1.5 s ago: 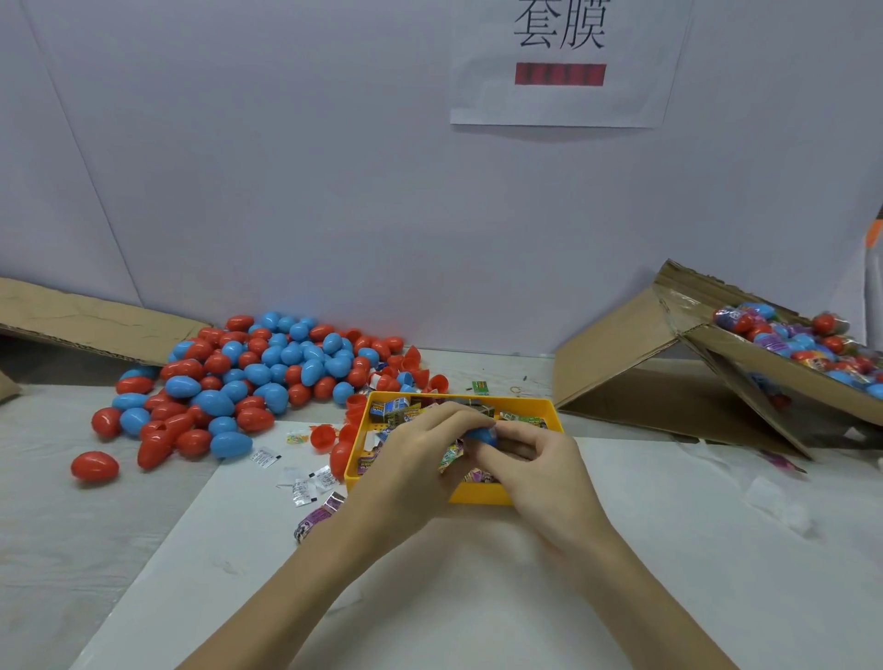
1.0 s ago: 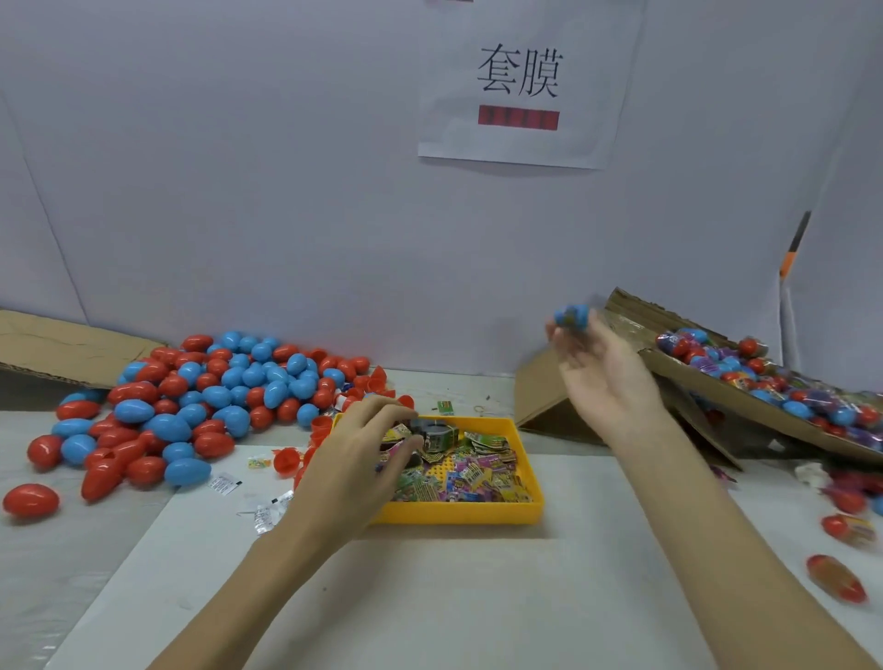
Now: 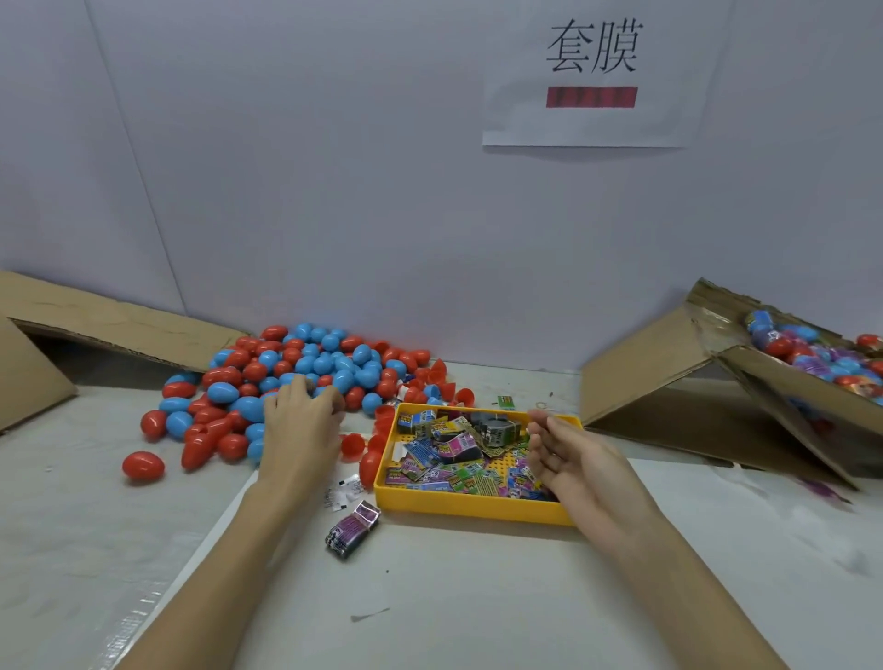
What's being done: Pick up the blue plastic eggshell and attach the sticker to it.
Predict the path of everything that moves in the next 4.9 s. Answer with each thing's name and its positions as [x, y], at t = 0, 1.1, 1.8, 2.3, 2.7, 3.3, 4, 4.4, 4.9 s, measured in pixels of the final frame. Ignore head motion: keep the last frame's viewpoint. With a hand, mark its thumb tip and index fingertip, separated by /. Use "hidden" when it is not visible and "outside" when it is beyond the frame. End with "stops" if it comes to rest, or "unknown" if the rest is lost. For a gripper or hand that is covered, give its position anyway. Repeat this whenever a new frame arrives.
green and yellow printed sleeve: hidden hidden hidden hidden [530, 469] [524, 439] [509, 437] [508, 428] [505, 422]
left hand: [336, 412]/[334, 403] [472, 414]/[477, 413] [495, 438]/[493, 428] [469, 418]/[476, 415] [471, 424]/[475, 417] [483, 428]/[490, 415] [494, 440]/[503, 415] [494, 436]/[496, 415] [493, 433]/[497, 408]
right hand: [543, 423]/[524, 416] [497, 440]/[491, 421] [515, 426]/[505, 427] [528, 461]/[526, 457] [532, 458]/[533, 460] [524, 440]/[525, 436] [511, 438]/[507, 433] [510, 438]/[513, 418] [511, 437]/[512, 412]

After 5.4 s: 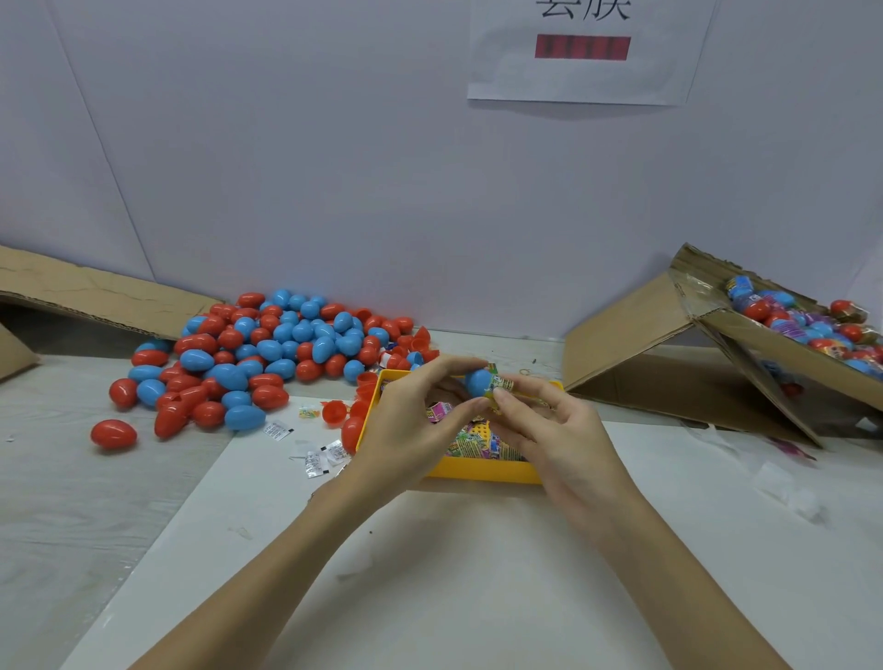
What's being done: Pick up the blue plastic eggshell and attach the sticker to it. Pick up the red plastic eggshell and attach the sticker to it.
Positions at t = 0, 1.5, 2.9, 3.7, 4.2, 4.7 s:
blue plastic egg: [481, 384] [482, 407] [736, 232] hidden hidden hidden
green and yellow printed sleeve: [495, 385] [493, 412] [723, 238] hidden hidden hidden
red plastic egg: hidden hidden hidden hidden [315, 368] [383, 356]
left hand: [484, 402]/[485, 362] [480, 422]/[495, 385] [475, 409]/[453, 379] [316, 384]/[316, 367] [318, 387]/[325, 367] [405, 378]/[399, 349]
right hand: [498, 391]/[493, 377] [472, 408]/[477, 395] [713, 220]/[687, 236] [525, 388]/[506, 378] stops

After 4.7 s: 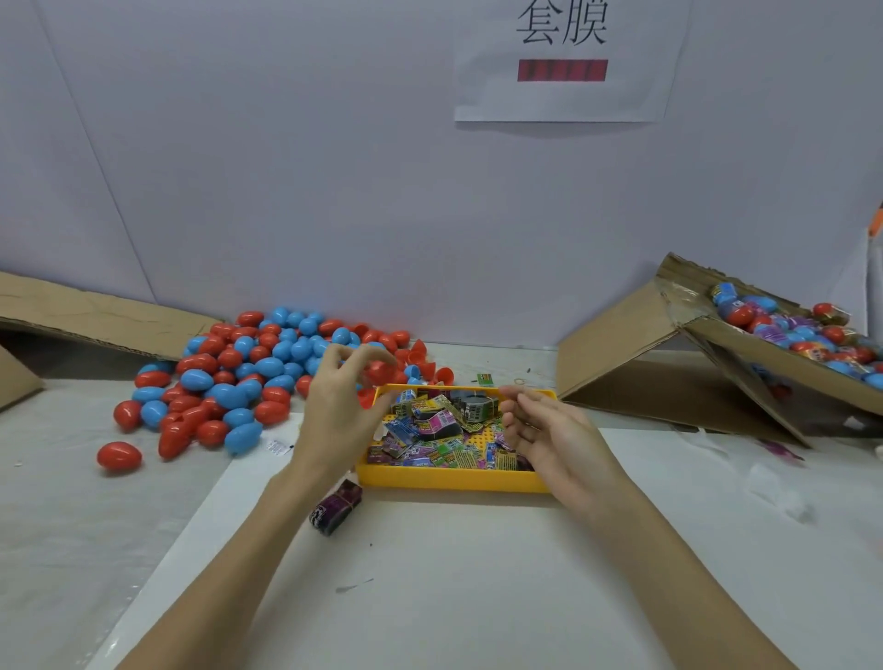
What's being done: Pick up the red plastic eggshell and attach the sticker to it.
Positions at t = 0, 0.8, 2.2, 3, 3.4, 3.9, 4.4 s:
red plastic egg: [379, 372] [466, 413] [445, 406] [449, 412] [442, 411] [452, 423] [449, 433]
gold printed sleeve: hidden hidden [494, 427] [482, 409] [465, 409] [482, 409] [481, 431]
left hand: [401, 393]/[394, 364] [470, 423]/[463, 400] [452, 412]/[442, 391] [471, 405]/[469, 396] [458, 404]/[462, 399] [479, 416]/[476, 414] [478, 440]/[480, 428]
right hand: [517, 401]/[497, 393] [482, 408]/[477, 396] [501, 420]/[493, 406] [490, 418]/[483, 374] [491, 402]/[484, 378] [500, 410]/[498, 403] [485, 432]/[477, 425]

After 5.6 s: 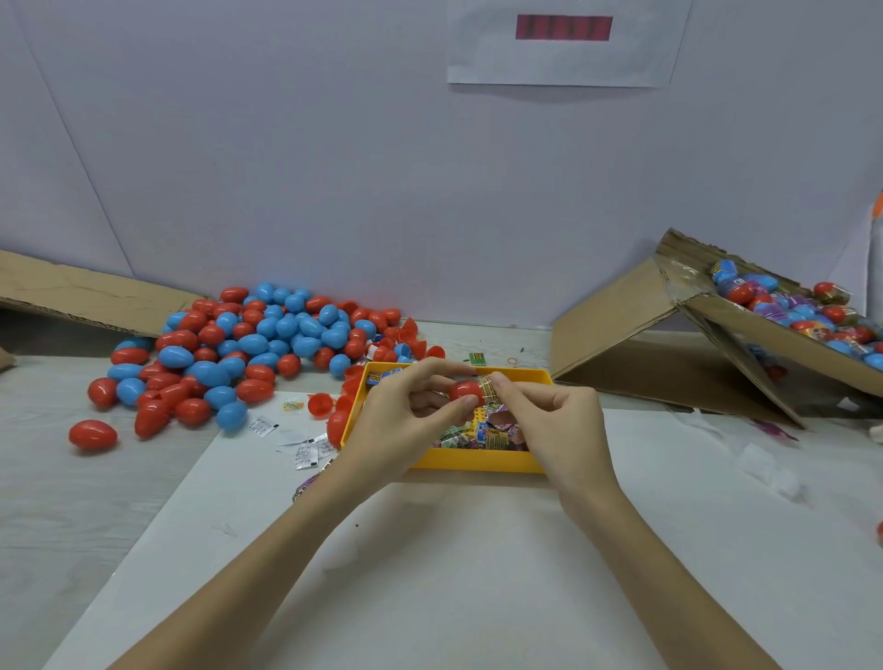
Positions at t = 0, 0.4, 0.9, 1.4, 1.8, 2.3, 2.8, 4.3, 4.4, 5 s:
red plastic egg: [465, 394] [463, 384] [464, 383] [462, 384] [471, 376] [468, 385] [476, 388] [468, 379] [467, 386] [473, 395]
gold printed sleeve: [490, 391] [481, 382] [480, 378] [477, 389] [474, 393] [472, 395] [480, 394] [473, 378] [473, 386] [479, 395]
left hand: [475, 398]/[473, 371] [469, 397]/[466, 369] [467, 394]/[469, 359] [473, 401]/[470, 348] [475, 388]/[479, 352] [462, 381]/[474, 355] [468, 386]/[478, 355] [473, 392]/[472, 349] [473, 398]/[472, 359] [474, 422]/[482, 383]
right hand: [499, 376]/[493, 380] [485, 387]/[485, 372] [489, 385]/[489, 368] [484, 380]/[474, 380] [486, 376]/[467, 378] [474, 376]/[450, 388] [480, 371]/[461, 378] [489, 381]/[475, 369] [488, 379]/[473, 371] [458, 396]/[465, 380]

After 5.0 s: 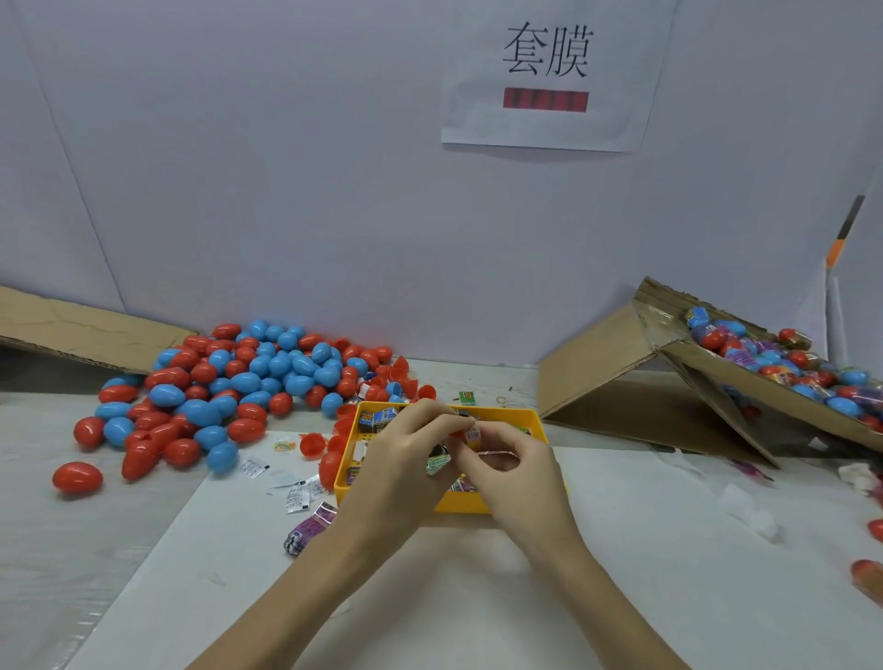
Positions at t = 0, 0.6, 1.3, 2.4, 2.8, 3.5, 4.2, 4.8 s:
red plastic egg: [465, 437] [723, 323] hidden hidden hidden hidden hidden hidden
gold printed sleeve: [470, 437] [726, 321] hidden hidden hidden hidden hidden hidden
red plastic egg: hidden hidden [284, 409] [454, 430] [460, 427] [436, 418] [439, 425] [432, 441]
left hand: [466, 464]/[474, 426] [414, 411]/[412, 403] [297, 428]/[287, 413] [459, 429]/[457, 416] [461, 439]/[461, 413] [437, 419]/[440, 404] [439, 421]/[446, 409] [458, 440]/[458, 434]
right hand: [451, 438]/[457, 422] [582, 336]/[569, 332] [515, 415]/[494, 412] [459, 445]/[458, 417] [481, 420]/[472, 415] [467, 446]/[460, 459] [481, 447]/[467, 440] [479, 441]/[471, 417]

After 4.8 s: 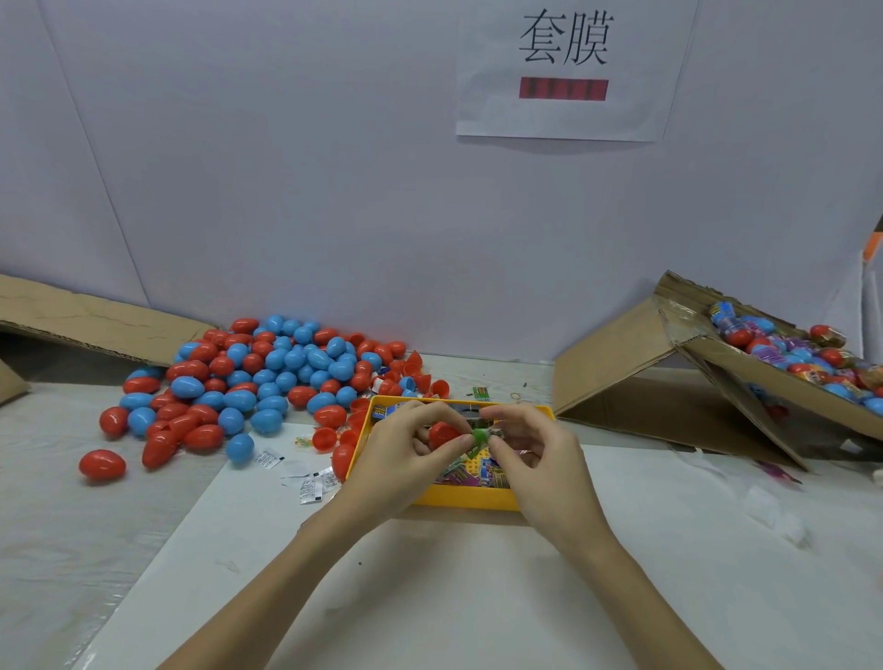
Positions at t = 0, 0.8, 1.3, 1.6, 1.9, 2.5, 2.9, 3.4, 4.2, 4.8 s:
red plastic egg: [444, 435] [468, 426] [470, 424] [468, 426] [468, 425] [470, 418] [469, 420] [470, 424] [471, 423] [477, 413]
green printed sleeve: [480, 438] [505, 422] [496, 424] [490, 430] [495, 422] [501, 428] [499, 428] [486, 421] [488, 421] [489, 431]
left hand: [470, 435]/[470, 429] [473, 428]/[480, 400] [468, 426]/[471, 405] [470, 427]/[471, 407] [472, 435]/[471, 404] [474, 428]/[471, 401] [475, 426]/[472, 403] [473, 432]/[478, 402] [473, 429]/[478, 396] [478, 425]/[484, 384]
right hand: [492, 437]/[483, 412] [521, 414]/[514, 413] [507, 417]/[495, 420] [500, 423]/[488, 431] [492, 426]/[488, 423] [499, 426]/[499, 426] [501, 420]/[491, 435] [493, 425]/[489, 417] [493, 424]/[489, 407] [492, 417]/[475, 413]

